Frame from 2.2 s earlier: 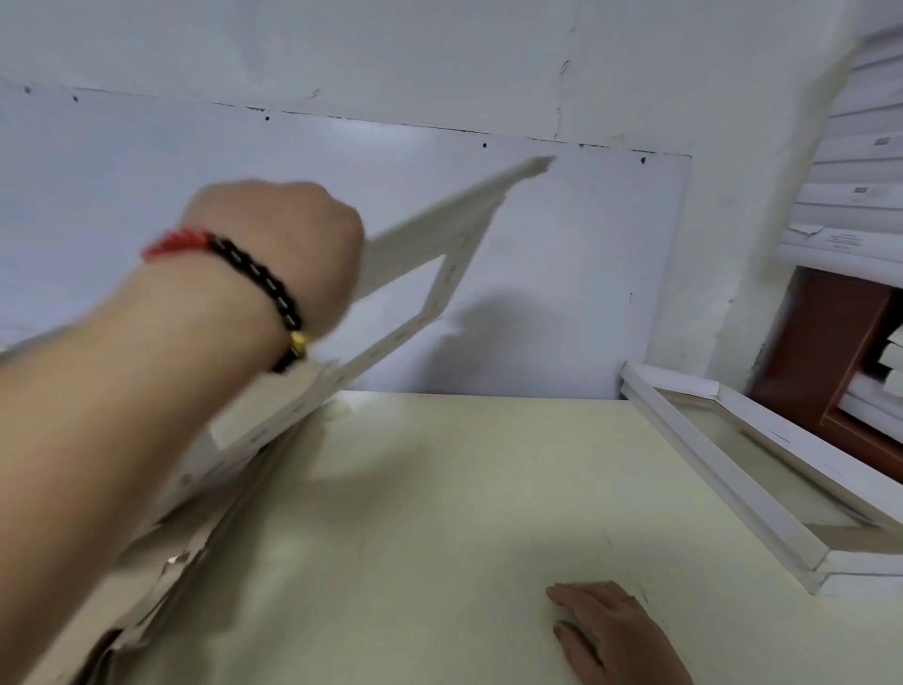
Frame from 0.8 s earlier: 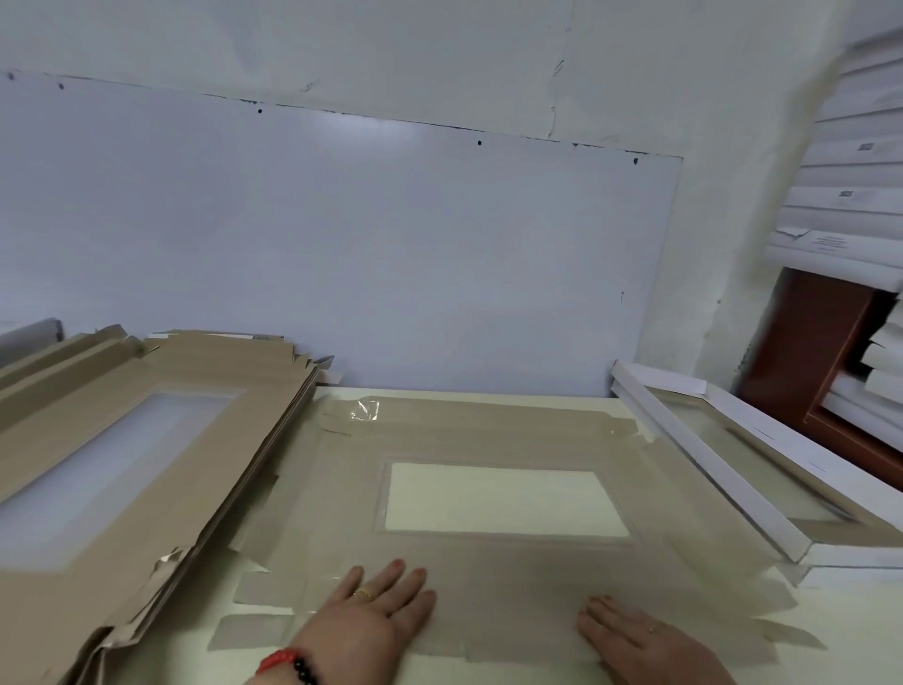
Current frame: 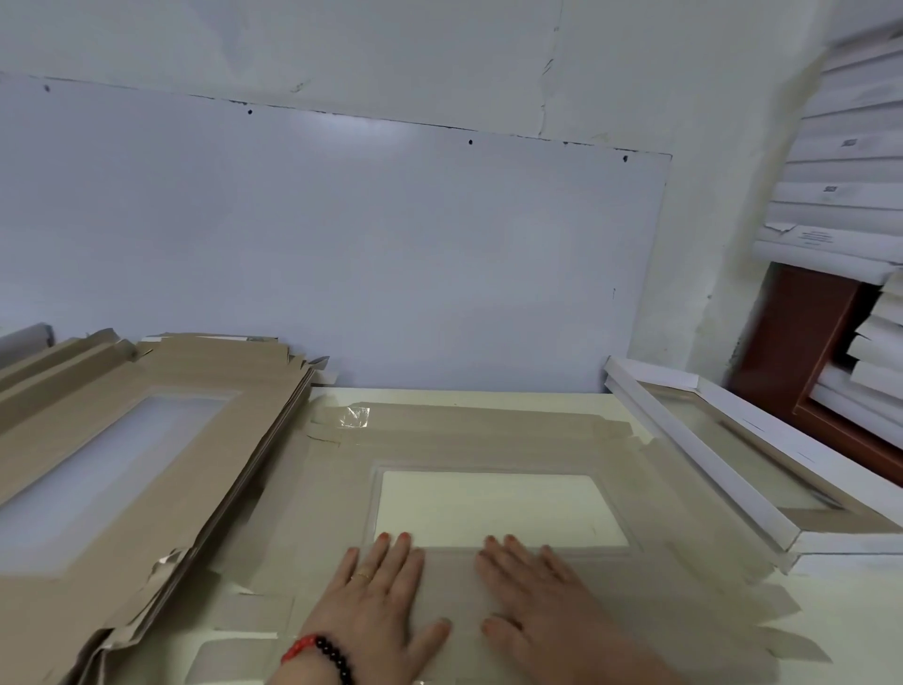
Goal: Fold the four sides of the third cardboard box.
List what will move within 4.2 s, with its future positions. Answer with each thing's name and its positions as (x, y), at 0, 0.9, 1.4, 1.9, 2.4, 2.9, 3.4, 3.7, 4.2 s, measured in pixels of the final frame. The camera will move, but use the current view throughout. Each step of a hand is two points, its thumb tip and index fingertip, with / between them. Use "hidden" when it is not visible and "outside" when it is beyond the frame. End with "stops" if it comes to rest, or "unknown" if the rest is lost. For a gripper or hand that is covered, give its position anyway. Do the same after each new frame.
flat cardboard box blank with window: (497, 510) (495, 507) (504, 546) (506, 558) (503, 559) (510, 562) (521, 616) (517, 614) (518, 595)
left hand: (446, 618)/(421, 534) (289, 532)/(251, 516) (232, 576)/(225, 559) (456, 544)/(461, 486) (378, 540)/(363, 489) (289, 514)/(271, 487) (271, 558)/(267, 534) (437, 505)/(463, 482) (475, 537)/(450, 480)
right hand: (484, 623)/(473, 594) (697, 543)/(733, 549) (780, 643)/(781, 593) (475, 570)/(468, 498) (599, 542)/(593, 499) (715, 545)/(724, 530) (762, 625)/(758, 583) (527, 522)/(495, 479) (486, 503)/(484, 471)

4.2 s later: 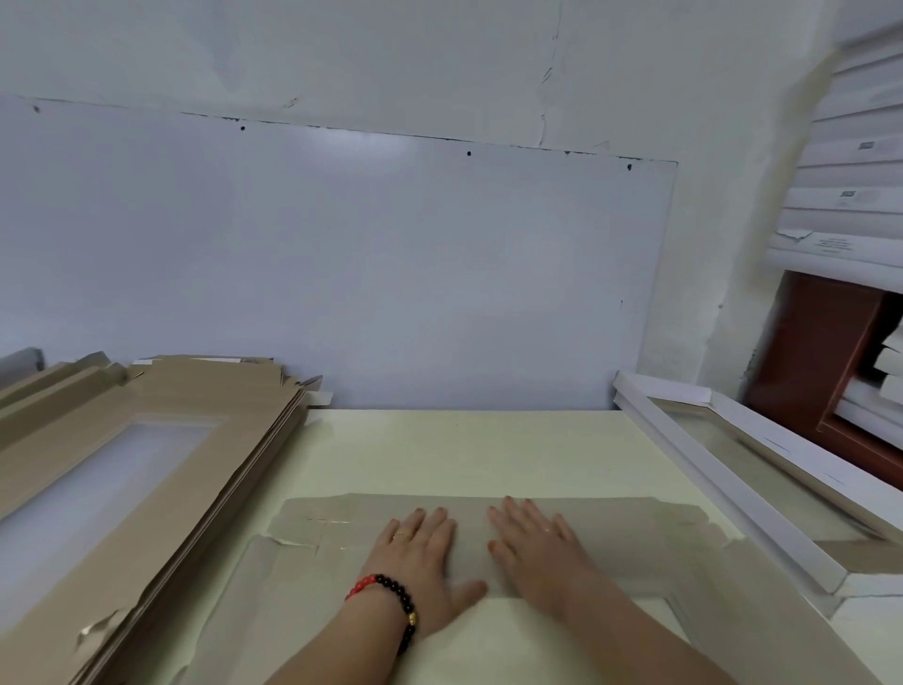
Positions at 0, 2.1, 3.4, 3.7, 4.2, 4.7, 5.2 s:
flat cardboard box blank with window: (529, 643) (507, 559) (493, 529) (495, 516) stops
left hand: (481, 578)/(453, 512) outside (398, 573)/(411, 570) (415, 569)/(444, 494) (453, 605)/(438, 537) (342, 572)/(327, 518) (376, 602)/(363, 500)
right hand: (492, 537)/(490, 501) outside/(593, 624) (563, 600)/(577, 573) (534, 584)/(536, 497) (491, 616)/(480, 548) (663, 589)/(663, 533) (612, 592)/(620, 509)

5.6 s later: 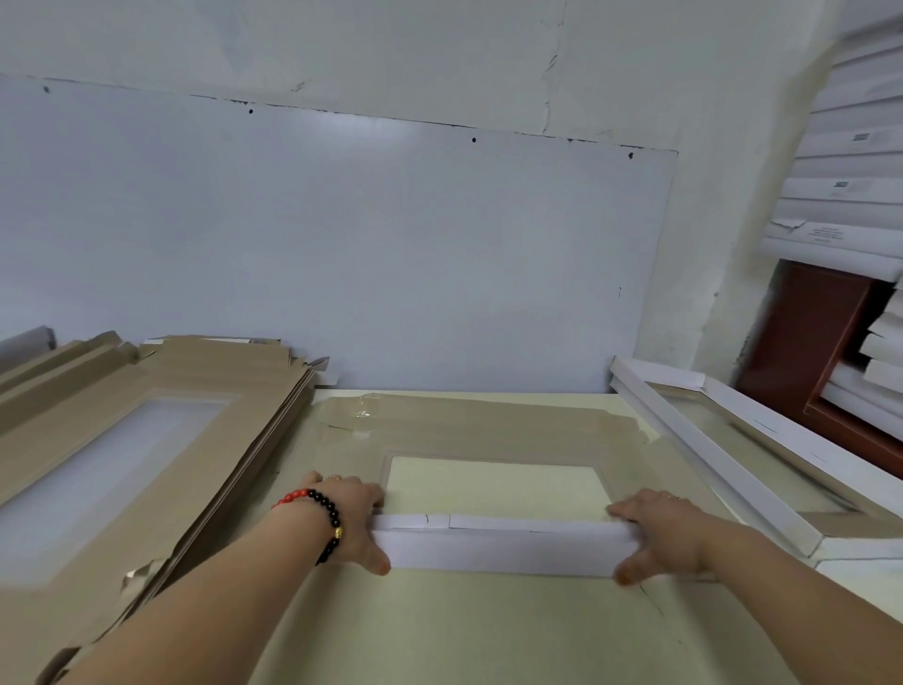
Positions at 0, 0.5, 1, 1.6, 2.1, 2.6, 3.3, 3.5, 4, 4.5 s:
left hand: (392, 569)/(379, 511) (455, 555)/(447, 529) (443, 601)/(449, 577) (325, 587)/(300, 591) (324, 556)/(287, 575) (435, 560)/(409, 566) (478, 573)/(481, 500) (522, 627)/(489, 533) (424, 612)/(385, 525) (384, 568)/(379, 547)
right hand: (611, 577)/(604, 500) (539, 568)/(520, 482) (507, 646)/(479, 622) (652, 589)/(625, 536) (700, 586)/(691, 557) (512, 578)/(531, 549) (470, 647)/(470, 564) (493, 600)/(490, 569) (607, 599)/(608, 522) (651, 568)/(645, 532)

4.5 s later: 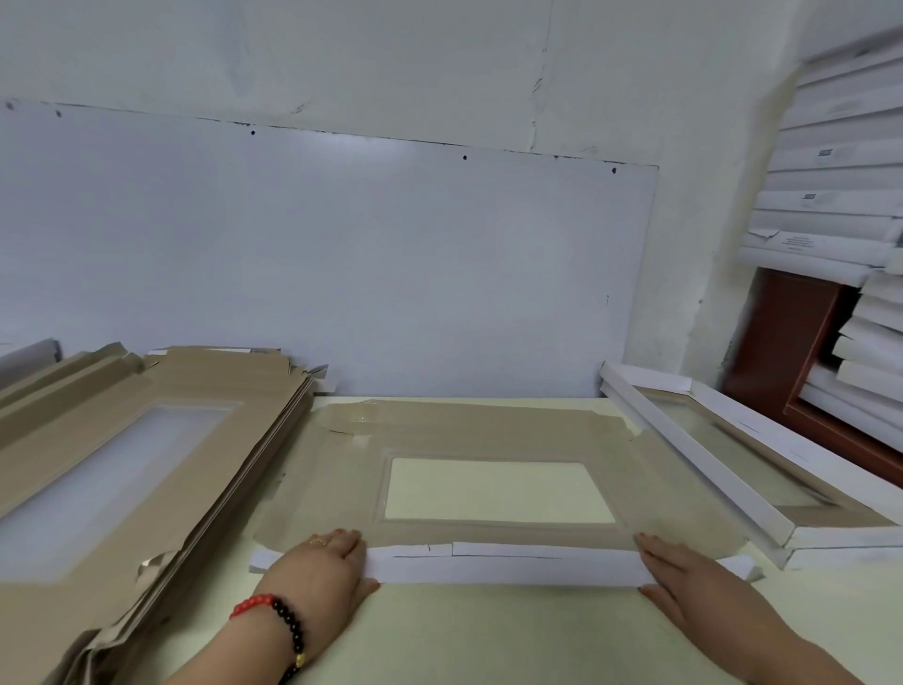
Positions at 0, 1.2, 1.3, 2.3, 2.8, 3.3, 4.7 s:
flat cardboard box blank with window: (494, 490) (492, 498) (493, 497) (506, 530) (519, 520) (487, 508) (492, 510)
left hand: (382, 562)/(377, 544) (461, 579)/(443, 520) (440, 569)/(421, 515) (369, 574)/(322, 527) (462, 540)/(438, 510) (414, 573)/(417, 526) (432, 615)/(442, 573)
right hand: (634, 558)/(630, 526) (512, 572)/(522, 581) (534, 568)/(526, 516) (665, 666)/(667, 600) (604, 624)/(594, 615) (500, 669)/(485, 623) (568, 611)/(535, 573)

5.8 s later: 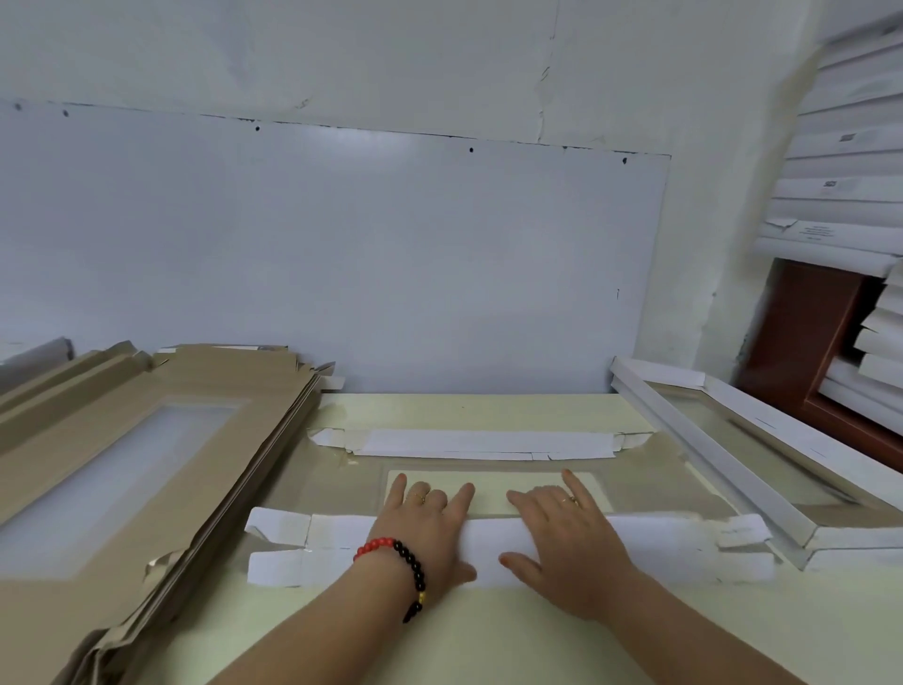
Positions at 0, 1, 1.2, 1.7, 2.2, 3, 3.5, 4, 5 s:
left hand: (473, 555)/(470, 472) (369, 539)/(355, 491) (349, 534)/(322, 489) (408, 554)/(394, 493) (426, 566)/(408, 513) (429, 593)/(426, 582) (443, 592)/(443, 592) (365, 589)/(334, 591) (484, 611)/(487, 552)
right hand: (505, 559)/(518, 503) (661, 553)/(663, 505) (674, 547)/(684, 505) (617, 535)/(593, 498) (629, 500)/(605, 500) outside/(594, 647) (561, 676)/(553, 631) (661, 570)/(692, 586) (490, 625)/(484, 558)

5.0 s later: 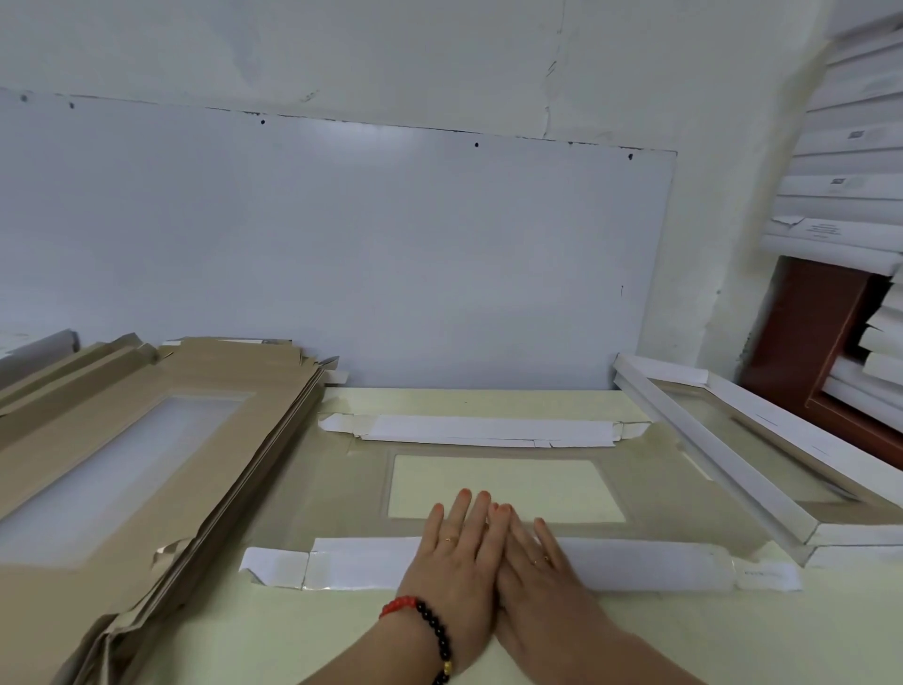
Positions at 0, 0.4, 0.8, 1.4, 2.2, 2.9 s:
left hand: (486, 601)/(490, 543) (501, 602)/(476, 527) (414, 585)/(392, 515) (394, 580)/(369, 507) (455, 550)/(465, 539) (489, 541)/(488, 532)
right hand: (492, 615)/(486, 549) (545, 605)/(551, 569) (629, 594)/(622, 520) (658, 564)/(681, 554) (534, 601)/(535, 579) (508, 589)/(505, 575)

